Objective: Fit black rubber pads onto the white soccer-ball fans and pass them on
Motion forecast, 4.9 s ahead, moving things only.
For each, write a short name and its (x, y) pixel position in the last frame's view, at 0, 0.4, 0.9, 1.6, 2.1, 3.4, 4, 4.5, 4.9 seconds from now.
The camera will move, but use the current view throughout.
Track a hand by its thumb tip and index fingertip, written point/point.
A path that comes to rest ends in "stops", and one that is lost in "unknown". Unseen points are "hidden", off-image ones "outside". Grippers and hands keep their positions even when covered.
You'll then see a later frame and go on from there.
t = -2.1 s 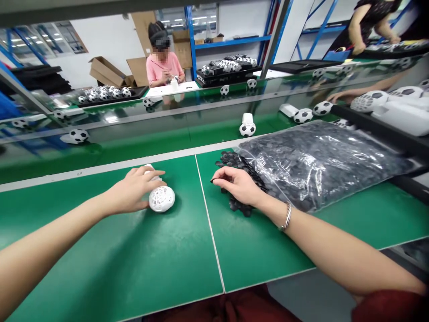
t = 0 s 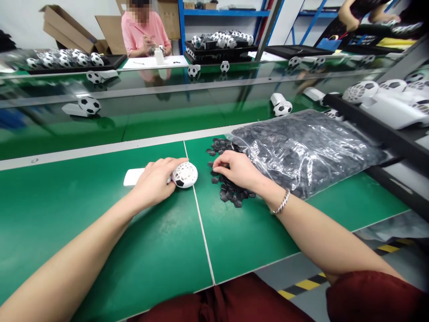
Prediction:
white soccer-ball fan: (181, 175) (187, 179) (186, 178) (186, 177) (187, 178) (185, 180) (185, 182) (186, 183) (187, 185)
black rubber pad: hidden (210, 167) (202, 177) (198, 183) (198, 183) (191, 189) (183, 192) (179, 195) (179, 196)
black rubber pad: hidden hidden hidden hidden hidden hidden hidden (203, 179) (198, 193)
left hand: (170, 180)/(188, 161) (175, 183)/(196, 165) (176, 184)/(194, 164) (198, 186)/(193, 164) (199, 190)/(195, 167) (193, 194)/(195, 168) (187, 196)/(200, 173) (189, 200)/(198, 177) (191, 202)/(200, 178)
right hand: (216, 168)/(215, 170) (214, 170)/(208, 171) (206, 177)/(204, 179) (199, 183)/(201, 182) (204, 181)/(200, 182) (215, 177)/(216, 177) (210, 181)/(203, 182) (204, 182)/(200, 178) (202, 193)/(198, 195)

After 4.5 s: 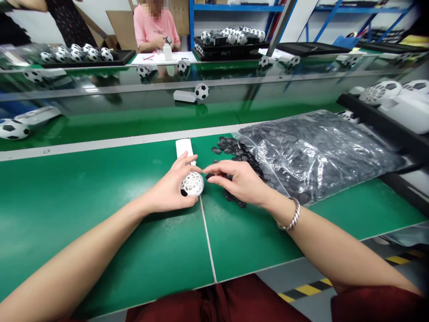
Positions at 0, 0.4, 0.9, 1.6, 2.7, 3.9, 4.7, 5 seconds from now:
white soccer-ball fan: (191, 181) (192, 182) (193, 182) (195, 180) (185, 182) (191, 183) (175, 165) (193, 103)
black rubber pad: (208, 177) (203, 191) (200, 192) (201, 190) hidden hidden hidden hidden
black rubber pad: hidden hidden hidden hidden hidden (194, 191) (175, 169) (194, 110)
left hand: (194, 197)/(203, 175) (195, 199)/(205, 176) (202, 199)/(206, 177) (200, 195)/(206, 177) (185, 197)/(196, 176) (197, 196)/(202, 173) (178, 180)/(184, 163) (196, 120)/(190, 106)
right hand: (210, 180)/(205, 176) (206, 191)/(203, 193) (204, 192)/(202, 194) (202, 191)/(209, 183) (227, 161)/(220, 161) (195, 192)/(197, 192) (215, 166)/(216, 162) (211, 172)/(209, 167)

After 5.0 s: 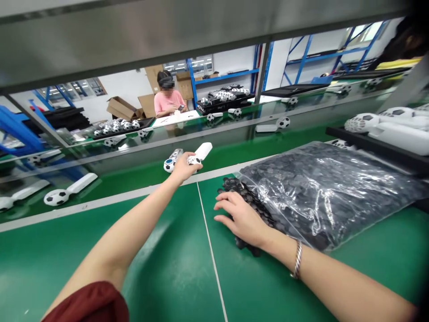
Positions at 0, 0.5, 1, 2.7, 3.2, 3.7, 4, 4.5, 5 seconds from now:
white soccer-ball fan: (196, 159) (258, 146) stops
white soccer-ball fan: (9, 201) (9, 201) (9, 201) (9, 201) (9, 201) (9, 201) (9, 201) (103, 177) (114, 200)
left hand: (201, 168)/(196, 158) (203, 171)/(194, 163) (192, 178)/(187, 180) unknown
right hand: (217, 217)/(216, 211) (228, 214)/(226, 208) (234, 214)/(234, 214) (229, 212)/(225, 211) (230, 211)/(231, 210) (229, 208)/(225, 207) (227, 210)/(224, 209) (229, 204)/(225, 200) (226, 202)/(223, 204)

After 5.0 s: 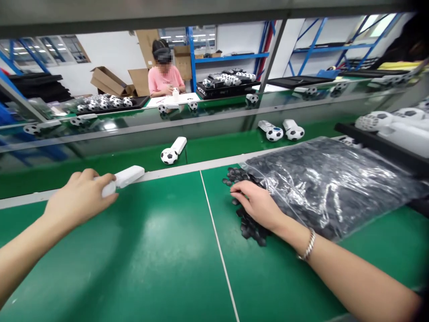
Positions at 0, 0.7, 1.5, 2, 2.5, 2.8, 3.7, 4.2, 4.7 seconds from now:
white soccer-ball fan: (109, 186) (178, 249) (209, 223) (212, 224) (212, 228) (212, 228) (210, 222) (212, 223) (213, 228)
black rubber pad: hidden (225, 204) (214, 227) (214, 226) (200, 221) (201, 222) (200, 223) (200, 223) (198, 226)
black rubber pad: hidden hidden hidden hidden hidden (234, 201) (216, 224) (216, 222) (212, 232)
left hand: (117, 188)/(115, 179) (171, 240)/(184, 210) (222, 232)/(216, 200) (222, 228)/(215, 201) (192, 218)/(208, 197) (192, 217)/(212, 197) (222, 232)/(212, 199) (218, 226)/(214, 202) (216, 238)/(217, 207)
right hand: (235, 193)/(232, 194) (227, 205)/(225, 205) (216, 230)/(220, 227) (216, 229)/(211, 204) (237, 194)/(236, 195) (235, 201)/(233, 201) (218, 226)/(222, 223) (216, 226)/(212, 204) (243, 190)/(242, 192)

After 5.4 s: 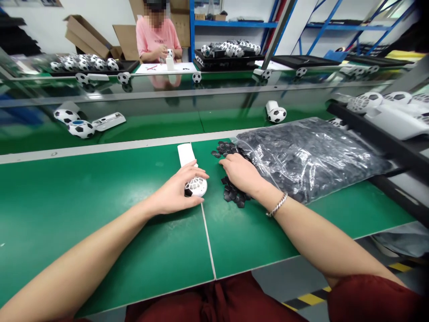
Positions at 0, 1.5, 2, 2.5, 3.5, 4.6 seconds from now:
black rubber pad: hidden (200, 191) (201, 190) (190, 192) (184, 192) hidden
left hand: (200, 199)/(207, 180) (201, 194)/(205, 176) (209, 195)/(202, 175) (197, 197)/(200, 176) (194, 195)/(203, 177) (196, 192)/(201, 174)
right hand: (225, 166)/(220, 167) (200, 192)/(210, 181) (225, 167)/(227, 167) (231, 170)/(228, 168) (202, 189)/(198, 190) (197, 188)/(198, 188)

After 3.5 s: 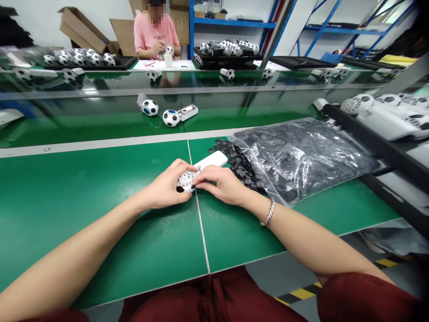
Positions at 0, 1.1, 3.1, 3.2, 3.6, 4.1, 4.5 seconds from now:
white soccer-ball fan: (190, 179) (189, 178) (148, 118) stops
white soccer-ball fan: hidden outside outside (44, 97) (48, 85) (155, 181) (173, 185)
left hand: (189, 192)/(199, 174) (192, 189)/(197, 171) (88, 128)/(50, 114) (91, 131)/(65, 118) (101, 143)/(88, 126) (141, 200)/(159, 175) (173, 200)/(177, 177)

